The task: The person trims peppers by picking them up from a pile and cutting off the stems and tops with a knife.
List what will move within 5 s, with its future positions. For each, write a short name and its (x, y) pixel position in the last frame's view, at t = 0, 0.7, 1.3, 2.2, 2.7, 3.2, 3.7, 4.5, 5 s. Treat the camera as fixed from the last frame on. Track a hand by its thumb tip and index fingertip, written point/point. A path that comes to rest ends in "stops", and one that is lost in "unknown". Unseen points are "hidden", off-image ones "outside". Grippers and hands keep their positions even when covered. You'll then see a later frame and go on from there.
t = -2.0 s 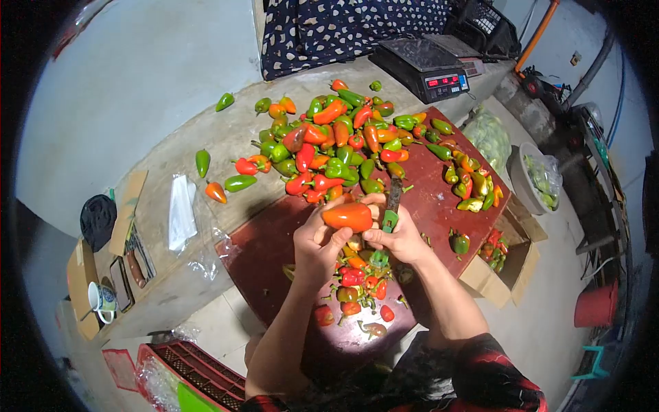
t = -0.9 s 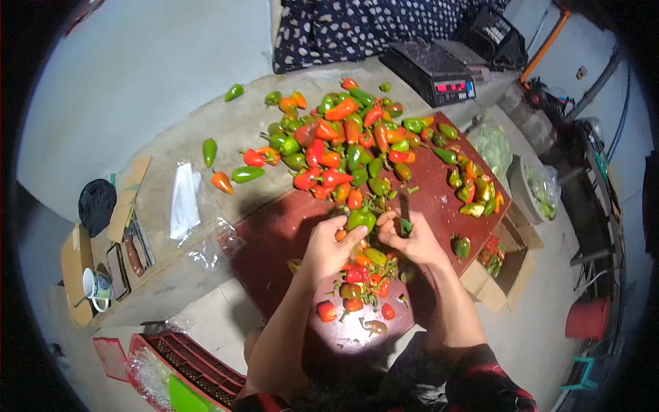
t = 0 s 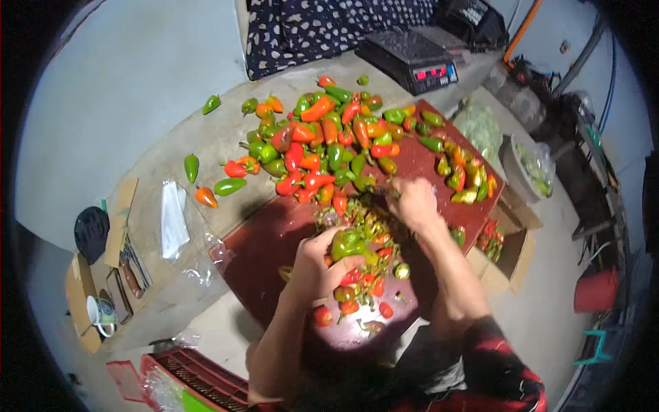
green-handled knife: (383, 192) (371, 217) (371, 226) (454, 187) (404, 179) (373, 206) (342, 248) (342, 192) (356, 207)
large orange pepper: (328, 261) (331, 257) (359, 253) hidden hidden hidden hidden hidden hidden
bright green pepper: (348, 244) (328, 226) (347, 223) hidden hidden hidden hidden hidden hidden
olive-orange pepper: (387, 165) (387, 165) (387, 165) (387, 165) (387, 180) (336, 225) (335, 237) (299, 241) hidden
small red-orange pepper: (340, 203) (340, 203) (340, 203) (340, 203) (340, 203) (340, 203) (340, 203) (337, 201) (331, 228)
left hand: (361, 259)/(349, 233) (309, 213)/(332, 211) (354, 229)/(355, 212) (355, 231)/(360, 224) (346, 224)/(339, 211) (349, 233)/(344, 217) (354, 246)/(341, 249) (288, 216)/(297, 215) (348, 232)/(341, 231)
right hand: (389, 195)/(393, 191) (347, 251)/(349, 220) (358, 260)/(361, 206) (434, 191)/(438, 183) (392, 193)/(401, 175) (378, 221)/(383, 207) (359, 234)/(366, 234) (338, 203)/(351, 193) (336, 243)/(343, 222)

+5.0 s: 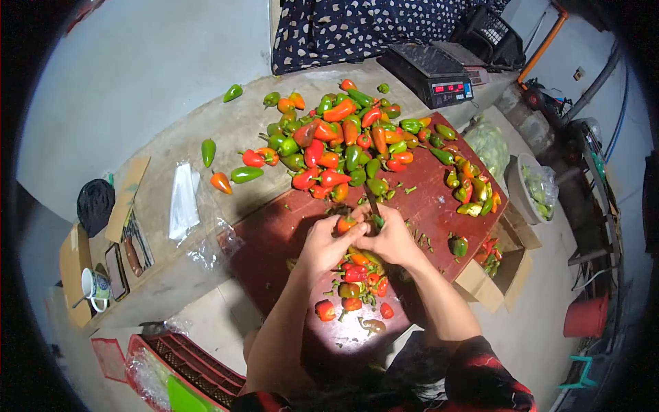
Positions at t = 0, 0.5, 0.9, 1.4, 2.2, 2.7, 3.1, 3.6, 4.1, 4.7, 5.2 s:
green-handled knife: (373, 206) (357, 247) (401, 189) (381, 187) (386, 204) (356, 240) (360, 250) (379, 223) (380, 201) (388, 214) (398, 206)
small red-orange pepper: (346, 225) (355, 235) (354, 243) (347, 236) hidden hidden hidden hidden hidden hidden (338, 232)
plump green-brown pepper: (378, 186) (378, 186) (378, 186) (376, 186) (345, 229) (351, 231) (353, 240) (354, 236) (360, 247) (357, 237) (357, 218)
left hand: (362, 230)/(355, 229) (364, 249)/(352, 247) (365, 246)/(357, 241) (343, 217)/(350, 222) (355, 244)/(342, 234) (360, 249)/(351, 236) (364, 251)/(357, 247) (363, 251)/(357, 241) (369, 258)/(362, 252) (361, 246)/(353, 238) (324, 201)/(346, 206)
right hand: (351, 238)/(359, 219) (373, 235)/(379, 236) (406, 194)/(410, 194) (378, 194)/(389, 181) (383, 222)/(395, 215) (373, 231)/(378, 230) (378, 231)/(384, 231) (382, 223)/(388, 219) (398, 208)/(402, 205) (364, 245)/(364, 224) (366, 238)/(367, 207)

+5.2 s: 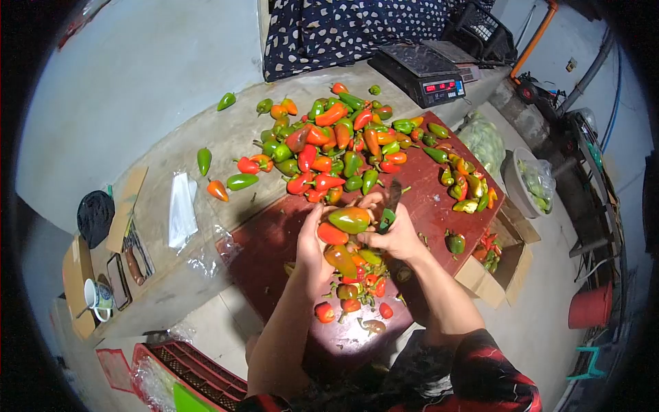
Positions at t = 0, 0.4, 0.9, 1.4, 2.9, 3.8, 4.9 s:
green-handled knife: (390, 206) (350, 243) (414, 216) (536, 246) (373, 215) (339, 254) (364, 184)
small red-orange pepper: (332, 234) (326, 239) (398, 213) hidden hidden hidden hidden
plump green-brown pepper: (350, 219) (332, 226) (404, 196) hidden hidden hidden hidden
dark green pepper: (351, 164) (351, 164) (351, 164) (351, 164) (319, 229) (337, 242) (310, 234)
left hand: (317, 204)/(339, 208) (318, 212)/(335, 208) (330, 214)/(349, 206) (321, 213)/(336, 206) (319, 213)/(332, 209) (328, 229)/(341, 242) (293, 220)/(291, 218)
right hand: (360, 239)/(360, 209) (334, 263)/(335, 208) (396, 222)/(411, 184) (526, 232)/(533, 232) (367, 226)/(377, 220) (359, 239)/(362, 242) (351, 205)/(360, 179)

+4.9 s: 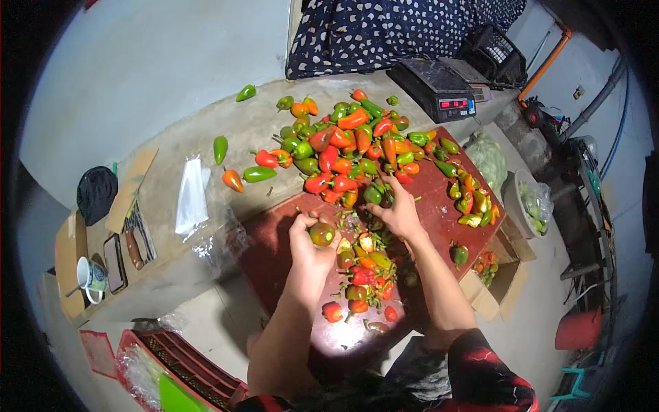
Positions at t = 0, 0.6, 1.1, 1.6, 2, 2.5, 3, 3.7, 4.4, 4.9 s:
green-handled knife: (383, 188) (397, 225) (375, 242) (406, 209) (376, 243) (437, 267) (507, 283) (400, 167) (403, 213) (359, 237)
dark green pepper: (322, 234) (349, 240) (352, 244) (349, 243) (359, 256) (409, 236) hidden hidden hidden hidden
round green pepper: (373, 195) (372, 227) (376, 231) (376, 231) (360, 229) (432, 223) hidden hidden hidden hidden
red pepper with green patch: (403, 177) (403, 177) (403, 177) (403, 177) (403, 177) (403, 177) (403, 177) (401, 176) (357, 220) (357, 231)
left hand: (314, 217)/(311, 215) (381, 233)/(377, 229) (384, 247)/(380, 234) (382, 241)/(380, 228) (367, 235)/(364, 221) (382, 238)/(380, 218) (370, 226)/(366, 214) (370, 230)/(370, 223) (353, 220)/(359, 212) (336, 223)/(347, 238)
right hand: (369, 208)/(380, 184) (389, 235)/(395, 217) (388, 236)/(393, 232) (401, 213)/(410, 217) (357, 270)/(363, 212) (422, 251)/(431, 213) (524, 262)/(516, 264) (397, 182)/(405, 174) (389, 225)/(399, 225) (379, 237)/(384, 236)

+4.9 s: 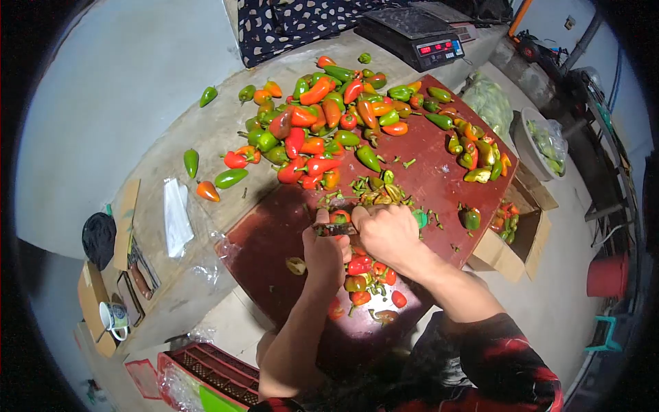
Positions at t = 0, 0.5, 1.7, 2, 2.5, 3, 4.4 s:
green-handled knife: (338, 229) (396, 180) (384, 179) (393, 189) (362, 234) (387, 187) hidden
tapered green pepper: (368, 158) (368, 158) (355, 194) (339, 217) (356, 226) (345, 225) hidden
red pepper with green patch: (340, 218) (337, 228) (325, 231) (322, 232) (326, 236) (331, 242) hidden
bright red pepper: (322, 165) (322, 165) (322, 165) (322, 165) (322, 165) (322, 165) (355, 207)
left hand: (314, 214)/(330, 228) (322, 212)/(338, 231) (335, 209)/(340, 205) (355, 221)/(346, 218) (373, 239)/(361, 221) (363, 234)/(353, 211) (347, 218)/(344, 192)
right hand: (361, 224)/(368, 221) (404, 182)/(406, 183) (353, 213)/(360, 190) (376, 218)/(386, 203) (372, 231)/(381, 223) (388, 194)/(396, 189) (360, 220)/(362, 191)

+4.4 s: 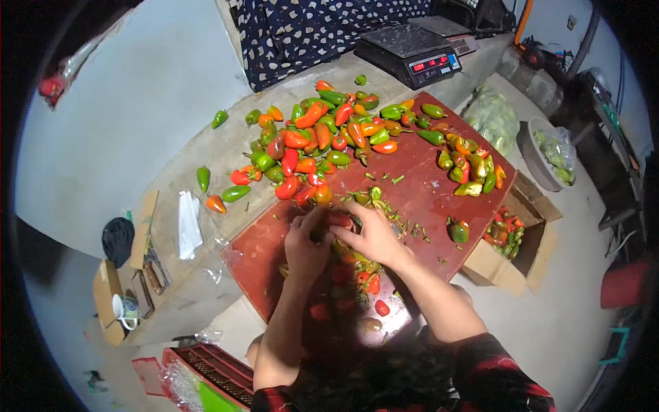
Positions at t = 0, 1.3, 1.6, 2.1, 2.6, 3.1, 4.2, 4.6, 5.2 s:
green-handled knife: hidden (360, 219) (373, 199) (341, 226) (407, 218) (385, 216) (362, 200) (376, 203) (354, 233)
tapered green pepper: hidden (319, 249) (308, 243) (393, 251) (462, 254) hidden hidden hidden hidden
bright red pepper: (339, 220) (338, 242) (325, 234) (406, 233) (471, 230) hidden hidden hidden hidden
brownish-red pepper: (276, 146) (276, 146) (276, 146) hidden hidden hidden (318, 211) (345, 218) (340, 225)
left hand: (329, 230)/(325, 206) (340, 259)/(331, 238) (334, 254)/(327, 232) (332, 236)/(329, 225) (481, 232)/(475, 236) (416, 187)/(415, 186) (337, 216)/(329, 203) (345, 227)/(348, 214) (351, 244)/(339, 221)
right hand: (334, 230)/(338, 205) (356, 225)/(361, 219) (350, 214)/(369, 221) (330, 232)/(333, 209) (397, 272)/(370, 253) (369, 278)/(361, 246) (344, 219)/(348, 200) (349, 226)/(348, 205) (356, 233)/(364, 230)

